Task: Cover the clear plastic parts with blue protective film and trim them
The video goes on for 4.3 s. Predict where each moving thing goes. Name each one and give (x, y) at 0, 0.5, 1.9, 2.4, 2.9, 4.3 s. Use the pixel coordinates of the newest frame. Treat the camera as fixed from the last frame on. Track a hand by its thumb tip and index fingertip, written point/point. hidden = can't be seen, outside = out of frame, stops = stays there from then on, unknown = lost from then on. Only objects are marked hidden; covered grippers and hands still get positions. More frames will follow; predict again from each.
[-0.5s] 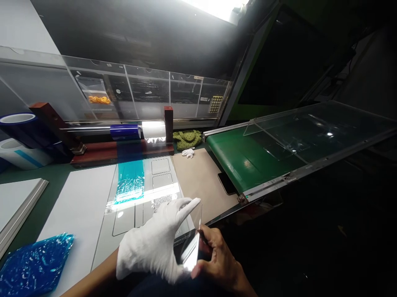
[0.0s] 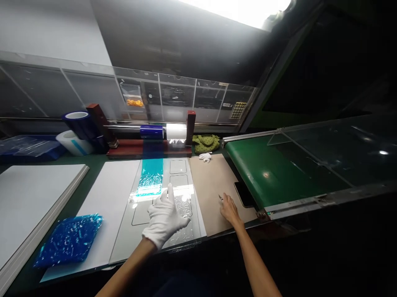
clear plastic panel: (176, 205) (182, 198) (177, 184) stops
blue protective film strip: (152, 172) (152, 172) (152, 172) hidden hidden (142, 198)
right hand: (221, 206)/(222, 194) (179, 221)/(186, 194) (189, 193)/(192, 178) unknown

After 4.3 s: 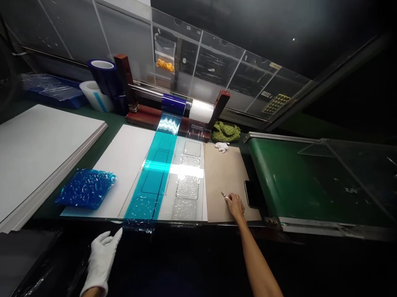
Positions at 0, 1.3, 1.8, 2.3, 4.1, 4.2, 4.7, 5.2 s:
slim utility knife: (227, 200) (221, 202) (227, 218) (220, 226) (218, 199) (217, 201) (208, 203) (215, 207)
clear plastic panel: (187, 186) (187, 186) (187, 186) (187, 186) (187, 186) (187, 186) (188, 186) (159, 154)
clear plastic panel: (185, 210) (185, 210) (180, 208) (148, 170) (154, 181) stops
left hand: (124, 228)/(116, 229) (173, 226)/(177, 213) (169, 198)/(168, 198) (150, 171)/(145, 168) (178, 188)/(177, 185) (178, 190)/(176, 187) (184, 193)/(184, 189) (167, 152)/(164, 153)
right hand: (228, 197)/(228, 197) (212, 199)/(211, 203) (221, 211)/(218, 211) (211, 218)/(210, 218) (213, 194)/(211, 194) (211, 196)/(210, 197) (202, 199)/(201, 203) (211, 202)/(210, 205)

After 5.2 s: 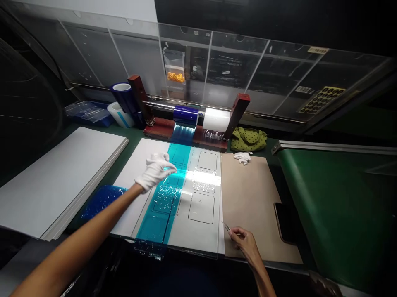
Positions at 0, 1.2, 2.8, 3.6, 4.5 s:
slim utility knife: (234, 235) (180, 221) (191, 229) (175, 187) (201, 195)
left hand: (177, 170)/(175, 170) (139, 211)/(140, 204) (83, 219)/(89, 214) (159, 198)/(158, 189) (158, 193)/(153, 188)
right hand: (229, 232)/(228, 234) (182, 222)/(175, 215) (196, 235)/(188, 222) (176, 187)/(168, 184) (200, 192)/(191, 191)

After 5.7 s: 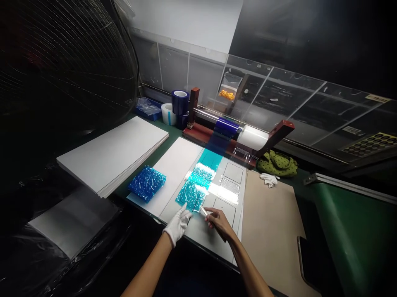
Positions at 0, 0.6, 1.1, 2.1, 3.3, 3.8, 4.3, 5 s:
slim utility knife: (207, 216) (222, 220) (225, 217) (240, 211) (264, 227) stops
clear plastic panel: hidden hidden hidden hidden outside outside (360, 85) hidden
right hand: (206, 215)/(202, 209) (219, 220)/(218, 216) (225, 218)/(224, 216) (244, 210)/(240, 210) outside outside unknown

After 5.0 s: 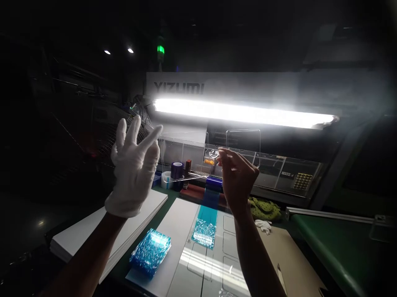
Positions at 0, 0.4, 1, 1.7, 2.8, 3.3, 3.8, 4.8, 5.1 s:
clear plastic panel: (178, 162) (175, 144) (181, 150) (194, 174) (189, 224) (196, 221) (212, 233) (215, 270) (221, 267)
clear plastic panel: (243, 150) (227, 173) (254, 153) (254, 171) (222, 228) (242, 221) (251, 228) (260, 242) (260, 245)
clear plastic sprue: (214, 154) (204, 162) (221, 148) (219, 173) (205, 217) hidden hidden hidden hidden
right hand: (223, 153)/(218, 153) (210, 168)/(206, 166) (230, 158)/(225, 156) (229, 182)/(224, 179) (227, 258)/(220, 201) (238, 246)/(230, 199) (254, 250)/(241, 205) (259, 250)/(261, 229) (280, 266)/(285, 272)

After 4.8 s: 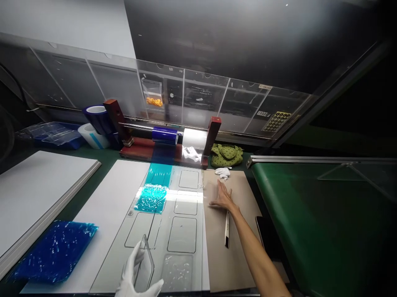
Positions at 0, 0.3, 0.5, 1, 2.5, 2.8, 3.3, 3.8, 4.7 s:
slim utility knife: (227, 229) (227, 229) (233, 227) outside outside (233, 249) (225, 241) stops
clear plastic panel: (144, 264) (140, 282) outside outside outside outside (167, 296) (183, 236) (180, 235)
right hand: (212, 201)/(218, 181) (228, 212)/(231, 214) (232, 216)/(229, 219) outside outside (227, 248)/(227, 234) outside/(172, 250) (186, 246)/(188, 215) (205, 190)/(210, 182)

